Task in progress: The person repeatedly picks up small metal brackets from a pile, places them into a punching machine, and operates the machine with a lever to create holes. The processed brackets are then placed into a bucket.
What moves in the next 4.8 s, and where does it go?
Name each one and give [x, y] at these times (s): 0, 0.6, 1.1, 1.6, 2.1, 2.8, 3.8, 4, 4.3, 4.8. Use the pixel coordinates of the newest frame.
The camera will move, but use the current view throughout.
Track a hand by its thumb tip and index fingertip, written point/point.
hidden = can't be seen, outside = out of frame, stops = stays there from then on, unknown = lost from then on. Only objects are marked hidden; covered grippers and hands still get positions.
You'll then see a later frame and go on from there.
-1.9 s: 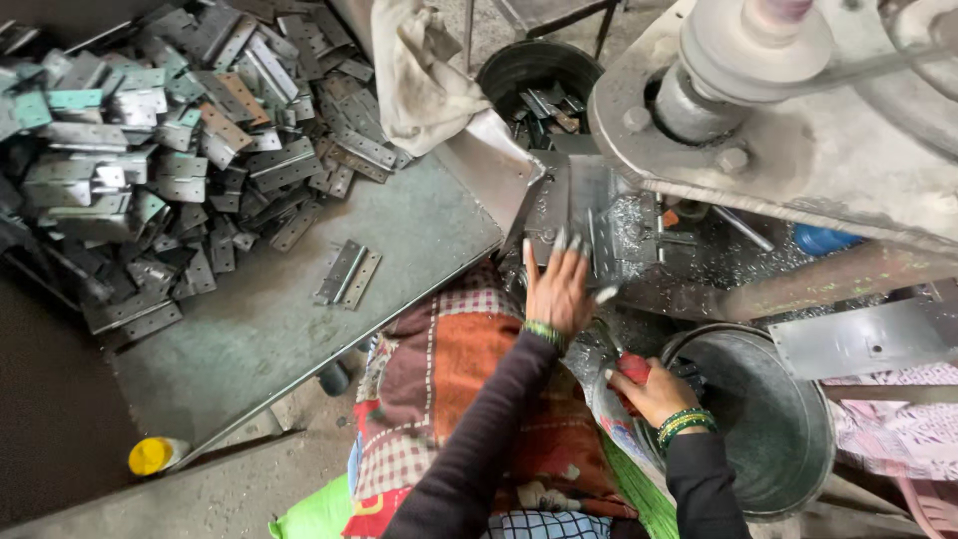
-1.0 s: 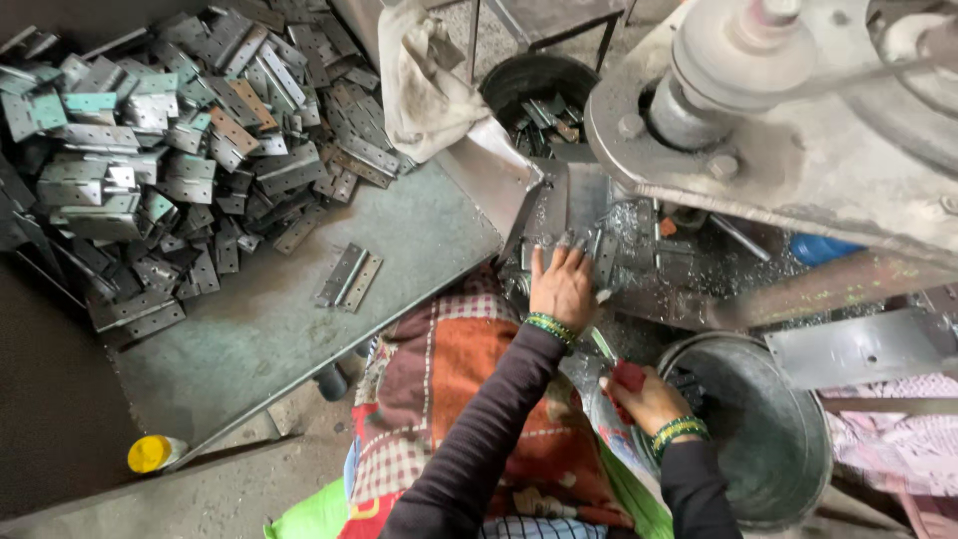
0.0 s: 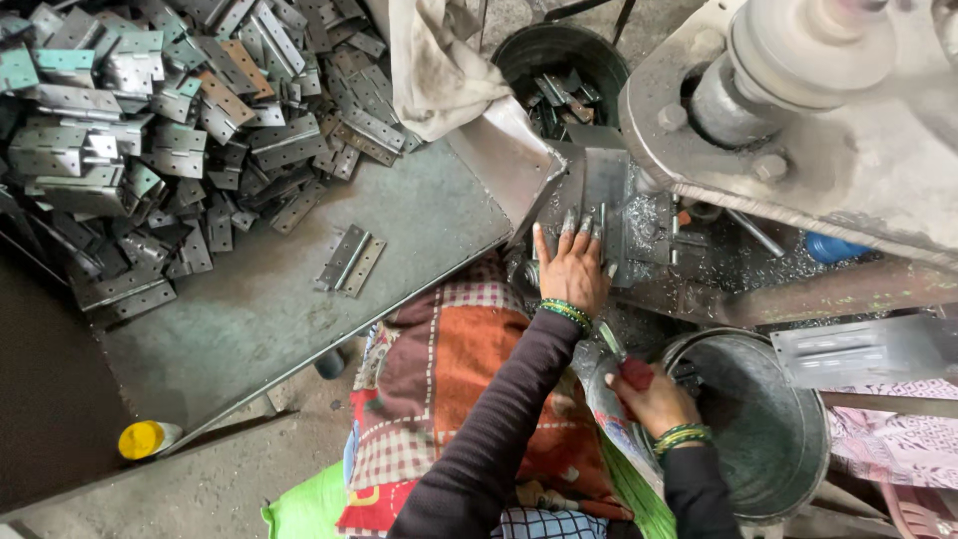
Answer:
grey steel hinge: [600, 231] [605, 216] [603, 205] [602, 202] [602, 198] [604, 187] hidden hidden hidden hidden
dark steel hinge: [350, 260] [350, 260] [350, 260] [350, 260] [350, 260] [350, 260] [361, 253] [383, 254] [559, 253] [565, 254]
left hand: [602, 273]/[592, 242] [596, 255]/[597, 224] [596, 243]/[596, 218] [595, 252]/[594, 220] [594, 251]/[592, 228] [594, 252]/[595, 230] [350, 271]/[333, 267] [372, 260]/[352, 264] [524, 275]/[518, 261] [571, 276]/[532, 255]
right hand: [611, 380]/[630, 374] [613, 384]/[635, 386] [617, 380]/[651, 381] [604, 381]/[622, 374] [594, 381]/[618, 376] [603, 380]/[623, 375] [605, 382]/[629, 388] stops

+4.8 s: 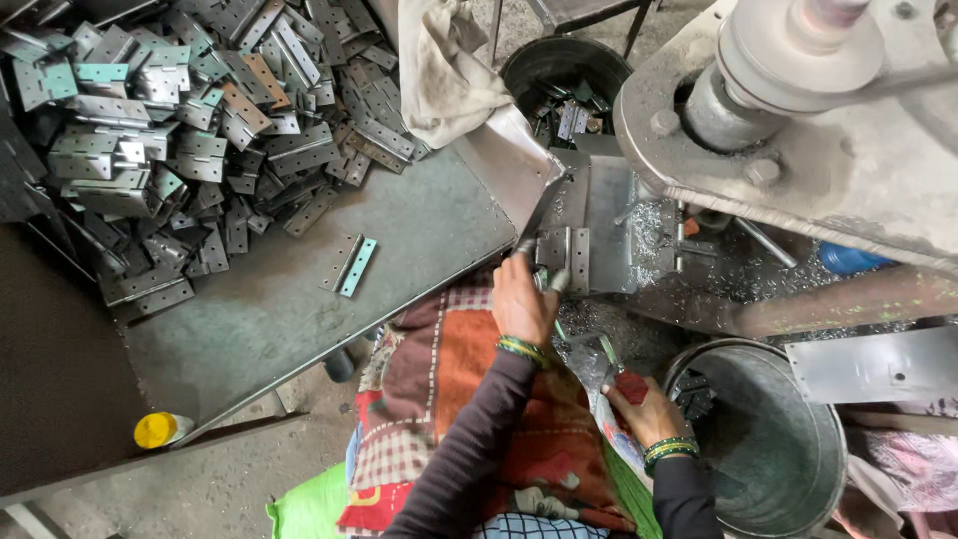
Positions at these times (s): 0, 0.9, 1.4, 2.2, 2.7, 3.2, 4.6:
dark steel hinge: [564, 258] [598, 238] [598, 233] [603, 216] [604, 206] [604, 201] [607, 194]
left hand: [566, 278]/[528, 257] [613, 276]/[593, 237] [589, 270]/[590, 241] [592, 251]/[594, 228] [595, 245]/[597, 218] [595, 244]/[595, 221] [611, 247]/[597, 208]
right hand: [606, 390]/[633, 388] [601, 388]/[621, 378] [595, 390]/[612, 391] [610, 386]/[621, 398] [606, 388]/[628, 386] [595, 383]/[620, 377] [612, 387]/[636, 383]

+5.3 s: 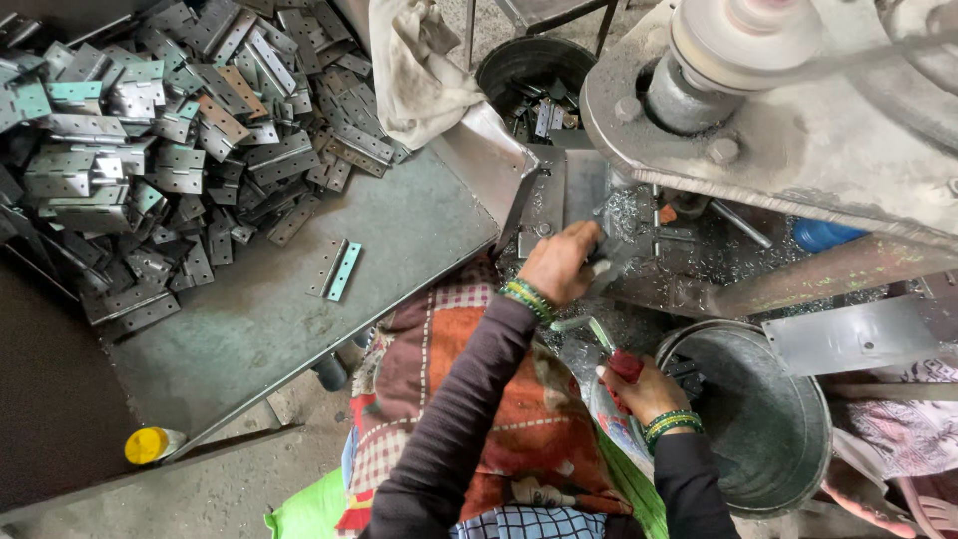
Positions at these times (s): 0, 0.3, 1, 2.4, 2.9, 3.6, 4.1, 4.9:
dark steel hinge: [594, 247] [594, 240] [578, 221] [576, 206] [578, 205] [578, 207] [581, 204] [584, 186]
left hand: [584, 266]/[590, 241] [605, 280]/[601, 241] [586, 249]/[570, 220] [580, 247]/[574, 217] [584, 251]/[577, 224] [578, 250]/[575, 224] [575, 242]/[574, 220] [575, 229]/[575, 206]
right hand: [602, 372]/[636, 372] [599, 368]/[642, 359] [589, 368]/[620, 359] [591, 368]/[612, 367] [585, 368]/[609, 358] [595, 366]/[607, 377] [586, 370]/[608, 363] [607, 366]/[628, 378]

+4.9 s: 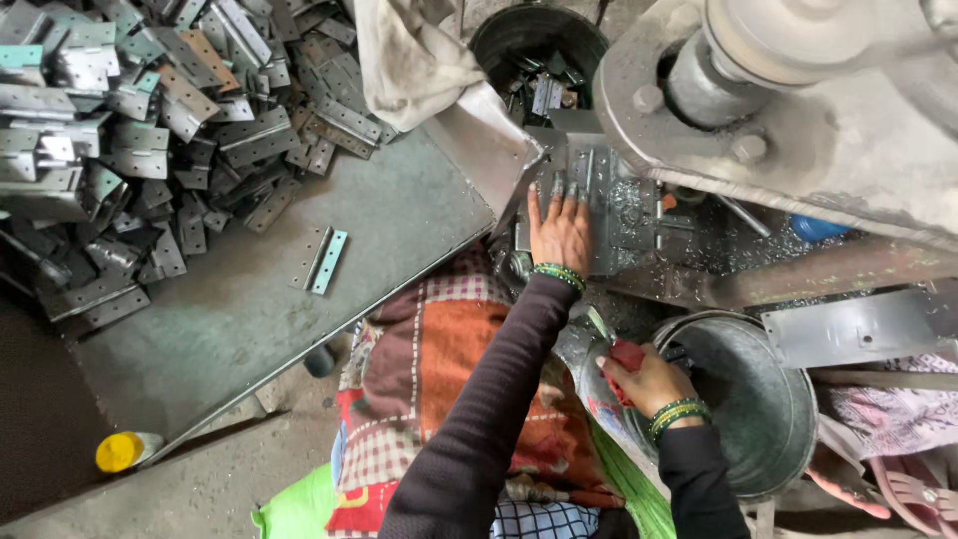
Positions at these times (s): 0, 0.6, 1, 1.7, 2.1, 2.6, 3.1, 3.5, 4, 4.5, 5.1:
steel hinge with teal leaf: [320, 260] [320, 260] [320, 260] [320, 260] [320, 260] [320, 260] [320, 260] [320, 260] [320, 260] [320, 260] [333, 239]
left hand: [578, 223]/[578, 198] [587, 226]/[579, 203] [557, 284]/[553, 269] [456, 318]/[445, 302] [451, 328]/[440, 305] [440, 320]/[429, 298] [519, 352]/[493, 295] [517, 347]/[497, 319] [712, 508]/[718, 428] [565, 392]/[561, 341] [343, 267]/[313, 244]
right hand: [607, 365]/[627, 376] [601, 372]/[643, 342] outside/[369, 510] outside [404, 506]/[384, 482] [426, 378]/[435, 358] [461, 367]/[468, 353] [471, 395]/[477, 384] [455, 375]/[462, 366] [457, 370]/[464, 363] [456, 336]/[459, 333]

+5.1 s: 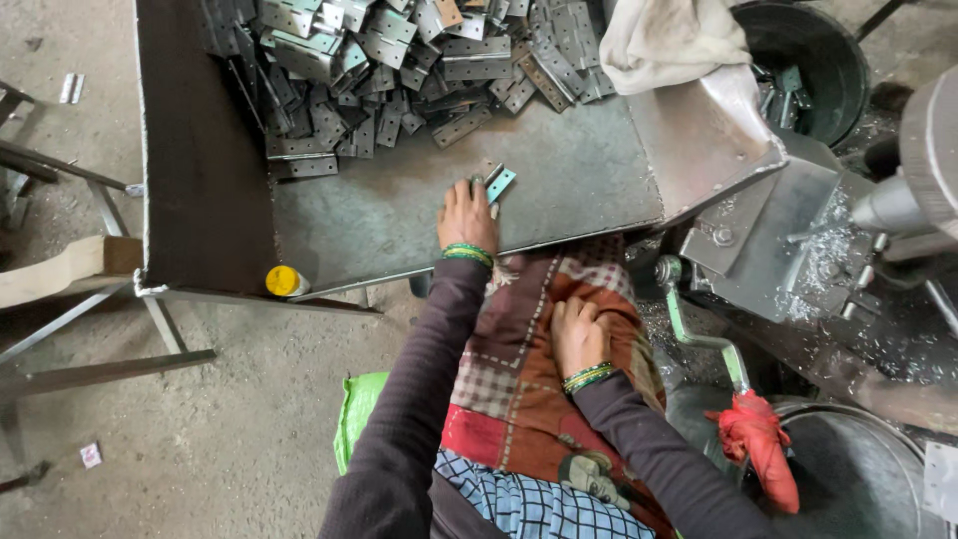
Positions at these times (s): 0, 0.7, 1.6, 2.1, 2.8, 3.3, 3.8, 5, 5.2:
crank lever with red cloth-wrapped handle: [751, 427] [751, 427] [751, 427] [751, 427] [751, 427] [751, 427] [753, 407] [728, 419] [729, 418]
steel hinge with teal leaf: [493, 181] [487, 191] [472, 229] [451, 203] [440, 199] [706, 237] [743, 260] [761, 250] [764, 249]
left hand: [497, 210]/[481, 178] [483, 211]/[468, 198] [444, 243]/[446, 226] [443, 217]/[422, 199] [442, 213]/[427, 202] [697, 289]/[736, 263] [748, 302]/[747, 262] [740, 296]/[753, 261] [744, 291]/[758, 255]
right hand: [568, 318]/[572, 316] [578, 324]/[577, 312] [582, 331]/[582, 324] [581, 328]/[580, 321] [578, 321]/[578, 313] [707, 385]/[721, 371] [724, 405]/[769, 413] [695, 431]/[711, 413] [698, 429]/[720, 414]

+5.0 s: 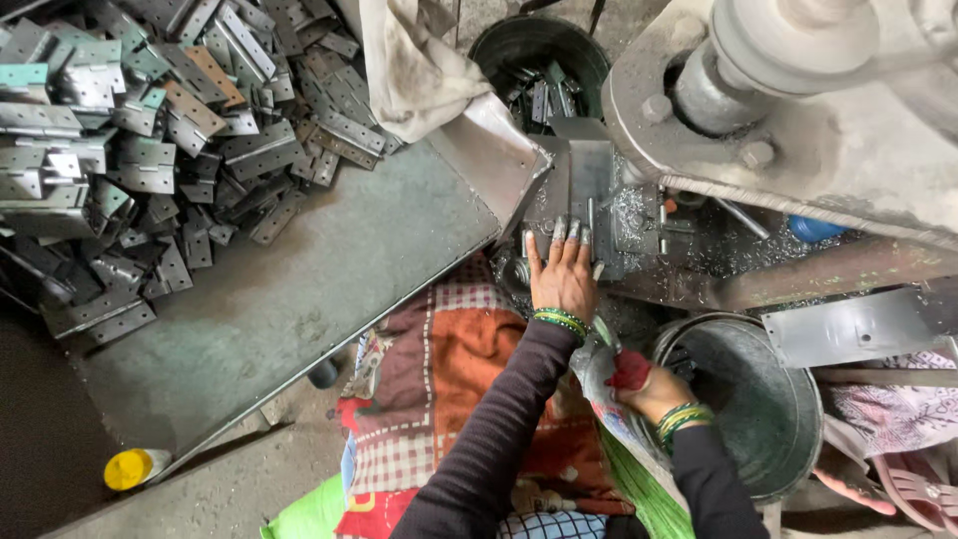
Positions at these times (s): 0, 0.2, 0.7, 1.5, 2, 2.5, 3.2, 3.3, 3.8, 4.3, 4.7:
crank lever with red cloth-wrapped handle: [630, 370] [632, 366] [635, 362] [613, 369] [619, 365] [633, 364] [642, 374] [641, 374] [646, 356] [638, 359] [617, 370]
steel hinge with teal leaf: [588, 223] [590, 221] [590, 212] [592, 183] [591, 168] [592, 197] [601, 228] [601, 237] [594, 220] [590, 212] [593, 203]
left hand: [585, 272]/[582, 239] [586, 266]/[583, 233] [592, 248]/[584, 219] [583, 226]/[583, 197] [584, 206]/[584, 183] [605, 248]/[586, 205] [631, 265]/[613, 247] [632, 283]/[623, 262] [607, 257]/[585, 226] [593, 251]/[585, 224] [582, 243]/[583, 218]
right hand: [610, 395]/[616, 372] [611, 391]/[624, 369] [616, 394]/[622, 370] [592, 386]/[609, 365] [602, 386]/[619, 365] [607, 384]/[622, 369] [609, 386]/[626, 370] [609, 385]/[628, 366] [614, 374]/[643, 363] [610, 377]/[628, 369] [592, 378]/[610, 371]

